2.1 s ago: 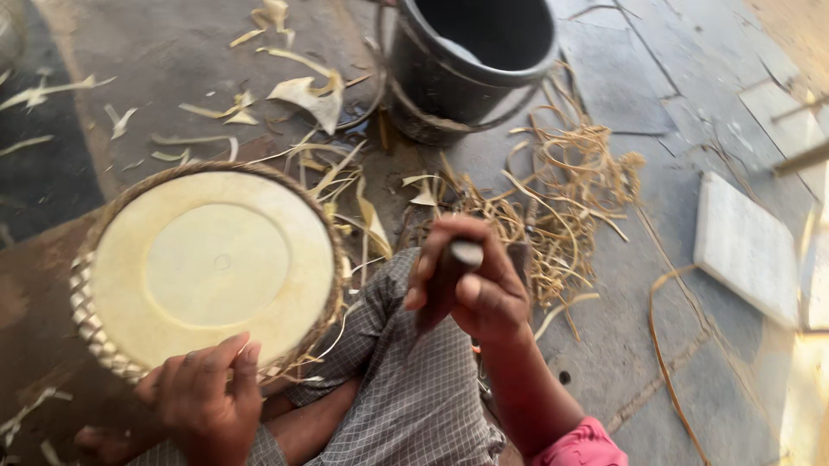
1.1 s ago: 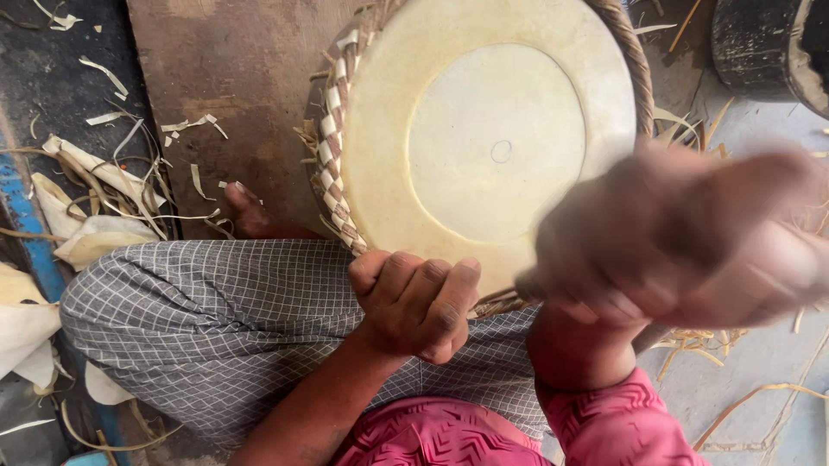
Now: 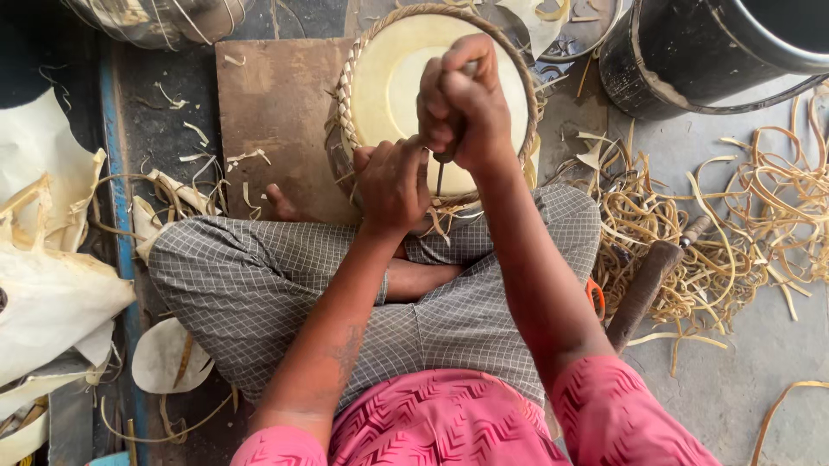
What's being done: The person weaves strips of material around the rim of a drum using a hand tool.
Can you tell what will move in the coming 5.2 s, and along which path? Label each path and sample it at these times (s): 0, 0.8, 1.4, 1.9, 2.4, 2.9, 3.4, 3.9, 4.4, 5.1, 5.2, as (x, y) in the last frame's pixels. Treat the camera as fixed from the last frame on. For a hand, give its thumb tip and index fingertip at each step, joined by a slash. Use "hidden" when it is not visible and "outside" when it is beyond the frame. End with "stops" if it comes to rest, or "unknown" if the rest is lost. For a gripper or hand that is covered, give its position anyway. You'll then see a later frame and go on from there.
wooden-handled awl: (449, 123) (456, 104) (456, 104) (440, 109) (440, 106) (442, 106) (445, 97) (445, 97) (445, 97) (447, 115) (446, 115)
pale rawhide weaving strip: (438, 225) (437, 218) (417, 208) (411, 207) (410, 205) (411, 206) (416, 210) (418, 206) (412, 205) (404, 205) (405, 205)
thin tan rawhide strip: (469, 214) (451, 213) (438, 212) (461, 210) (461, 210) (461, 210) (439, 221) (443, 221) (478, 195) (458, 207) (458, 207)
left hand: (426, 153)/(428, 135) (425, 212)/(418, 217) (427, 211)/(413, 214) (418, 209)/(403, 205) (420, 206)/(406, 205) (420, 208)/(405, 205) (430, 216)/(418, 217) (433, 217)/(419, 219) (420, 209)/(407, 213) (414, 206)/(399, 202) (414, 206)/(399, 202)
right hand: (460, 76)/(455, 61) (465, 223)/(456, 234) (451, 210)/(457, 211) (432, 39)/(429, 33) (433, 38)/(431, 43) (434, 37)/(431, 40) (448, 219)/(453, 213) (452, 220)/(453, 218) (518, 174)/(525, 181) (452, 39)/(451, 54) (453, 38)/(452, 53)

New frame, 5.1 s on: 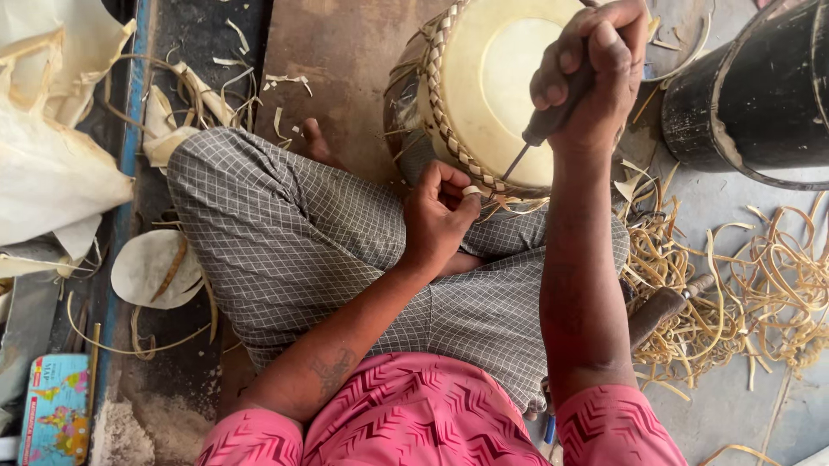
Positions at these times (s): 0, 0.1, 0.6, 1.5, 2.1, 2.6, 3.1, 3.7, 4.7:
wooden-handled awl: (554, 110) (554, 110) (549, 105) (547, 105) (546, 106) (553, 102) (546, 116) (487, 276) (487, 276)
pale rawhide weaving strip: (471, 190) (471, 190) (477, 195) (489, 195) (493, 195) (506, 203) (508, 207) hidden hidden
left hand: (477, 194)/(464, 185) (477, 194)/(464, 185) (485, 199)/(472, 188) (486, 201)/(472, 189) (493, 196)/(478, 184) (498, 219)/(494, 189) (488, 209)/(483, 190) (499, 215)/(517, 177) (502, 204)/(513, 184)
right hand: (609, 29)/(596, 46) (611, 29)/(597, 46) (607, 23)/(590, 36) (603, 25)/(589, 39) (600, 27)/(586, 38) (609, 23)/(595, 32) (605, 39)/(598, 48) (486, 176)/(514, 141) (595, 216)/(590, 171)

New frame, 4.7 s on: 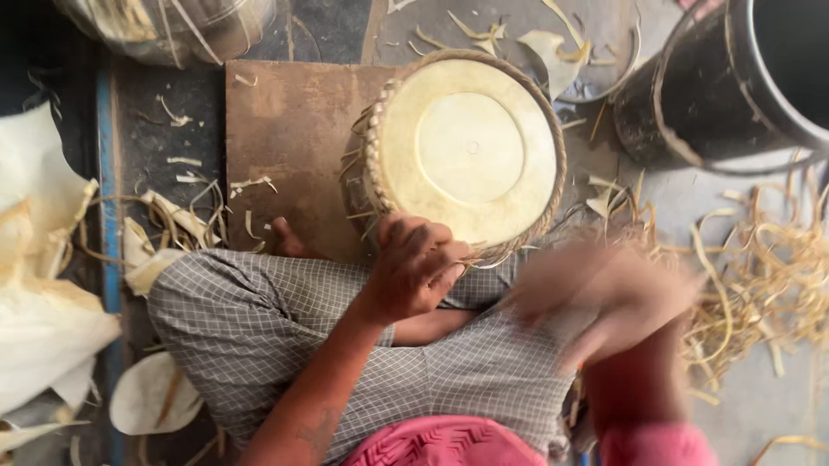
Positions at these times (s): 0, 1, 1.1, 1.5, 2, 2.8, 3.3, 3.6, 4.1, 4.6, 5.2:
wooden-handled awl: (460, 343) (460, 343) (460, 343) (445, 340) (667, 325) (544, 147) (495, 163) (531, 214) (549, 200) stops
pale rawhide weaving strip: hidden (501, 287) (546, 304) (514, 284) (514, 284) (514, 284) (514, 284) (514, 284) (472, 280) (464, 281) (446, 313)
left hand: (464, 269)/(469, 252) (475, 266)/(463, 245) (467, 276)/(458, 258) (466, 273)/(460, 257) (467, 282)/(458, 260) (452, 241)/(456, 223) (442, 222)/(450, 202) (451, 226)/(456, 213) (472, 279)/(461, 255) (464, 272)/(455, 255) (446, 281)/(442, 282)
right hand: (548, 287)/(535, 244) (499, 226)/(494, 229) (605, 196)/(591, 207) (432, 352)/(434, 325) (601, 329)/(625, 270) (620, 135)/(590, 119) (504, 124)/(484, 141) (517, 103)/(493, 116) (469, 299)/(472, 289) (469, 303)/(469, 302) (447, 335)/(439, 339)

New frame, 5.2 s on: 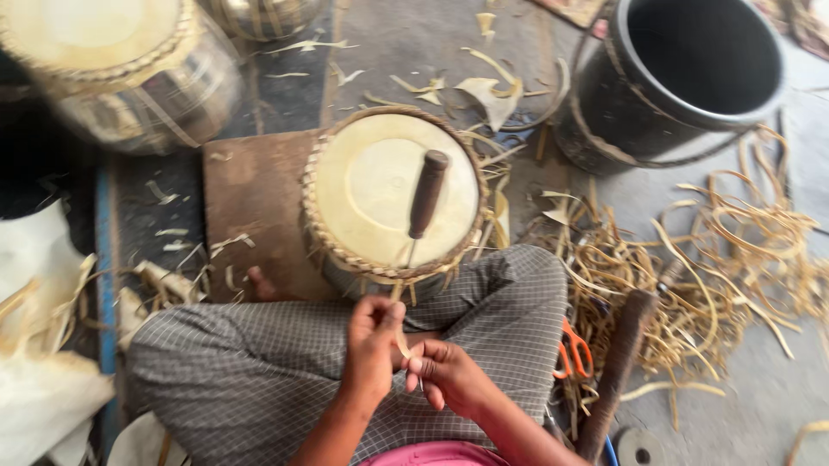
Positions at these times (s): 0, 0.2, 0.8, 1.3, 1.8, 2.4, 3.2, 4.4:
wooden-handled awl: (425, 201) (425, 201) (425, 201) (425, 201) (397, 209) (390, 208) (396, 210) hidden
pale rawhide weaving strip: (402, 339) (397, 341) (384, 336) (396, 308) (390, 314) (388, 315) (388, 312) hidden
left hand: (397, 311)/(396, 314) (380, 322)/(377, 323) (411, 341)/(415, 327) (420, 319)/(413, 297) (388, 303)/(389, 304) (385, 303)/(385, 304) (394, 296)/(389, 297) (405, 288)/(421, 279)
right hand: (411, 361)/(406, 368) (420, 358)/(422, 363) (423, 343)/(425, 335) (426, 300)/(434, 300) (372, 171)/(378, 159) (360, 163)/(361, 160) (378, 161)/(374, 158) (446, 92)/(445, 57)

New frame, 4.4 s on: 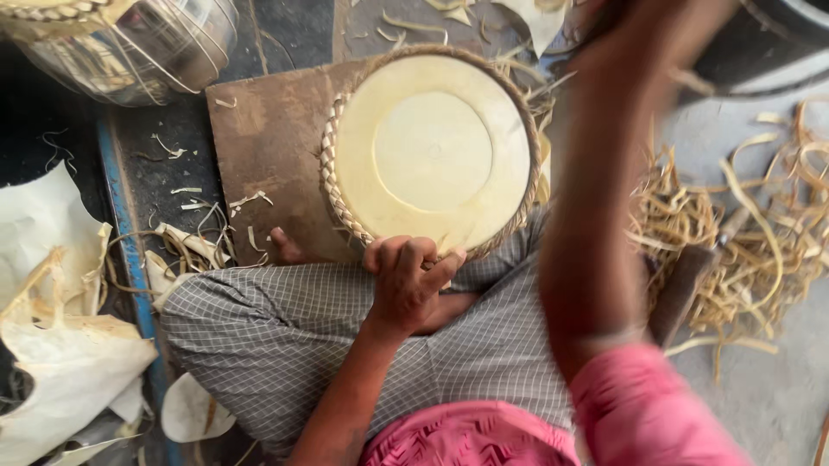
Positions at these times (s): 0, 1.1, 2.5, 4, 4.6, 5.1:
wooden-handled awl: hidden (457, 295) (459, 294) (485, 199) (537, 268) (512, 293)
pale rawhide weaving strip: hidden (469, 223) hidden (434, 213) stops
left hand: (444, 254)/(462, 246) (441, 254)/(430, 236) (338, 303)/(310, 297) (438, 246)/(436, 231) (430, 242)/(428, 237) (436, 244)/(430, 239)
right hand: (512, 10)/outside (500, 193)/(491, 197) (484, 282)/(488, 277) (469, 194)/(492, 170) (544, 288)/(511, 241) (517, 304)/(503, 267)

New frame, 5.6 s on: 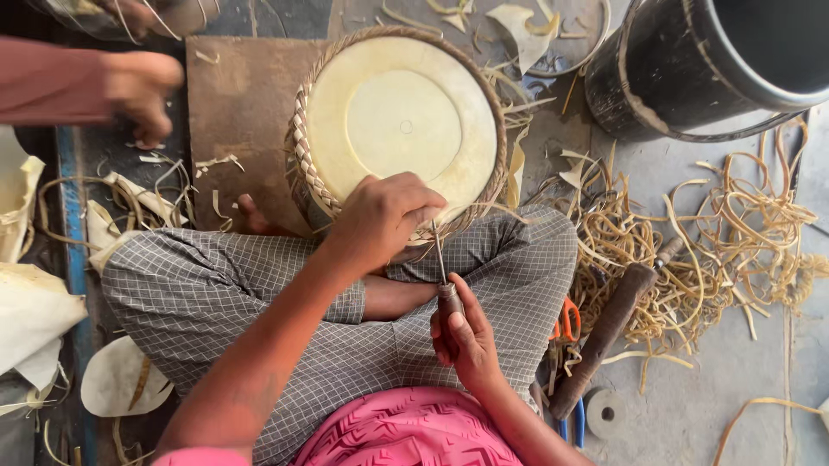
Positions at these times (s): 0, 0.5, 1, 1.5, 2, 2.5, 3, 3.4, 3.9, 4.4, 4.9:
wooden-handled awl: (448, 300) (451, 299) (449, 298) (447, 298) (449, 296) (467, 292) (422, 301) (422, 298) (422, 298) (423, 305) (556, 266)
pale rawhide weaving strip: (434, 217) (434, 227) (433, 225) (437, 224) (437, 228) (431, 237) (436, 239) (436, 239) (436, 248) (431, 256) (431, 256)
left hand: (434, 215)/(438, 208) (433, 230)/(430, 222) (426, 222)/(419, 218) (424, 221)/(422, 215) (441, 224)/(436, 207) (448, 222)/(438, 200) (446, 228)/(430, 210) (432, 249)/(427, 219) (430, 254)/(425, 235) (425, 256)/(424, 238) (425, 247)/(430, 225)
right hand: (457, 314)/(454, 277) (459, 312)/(453, 272) (461, 310)/(450, 271) (458, 310)/(448, 269) (461, 309)/(449, 269) (485, 306)/(458, 283) (459, 312)/(446, 288) (431, 296)/(427, 278) (448, 254)/(443, 273) (442, 301)/(434, 284) (560, 291)/(543, 255)

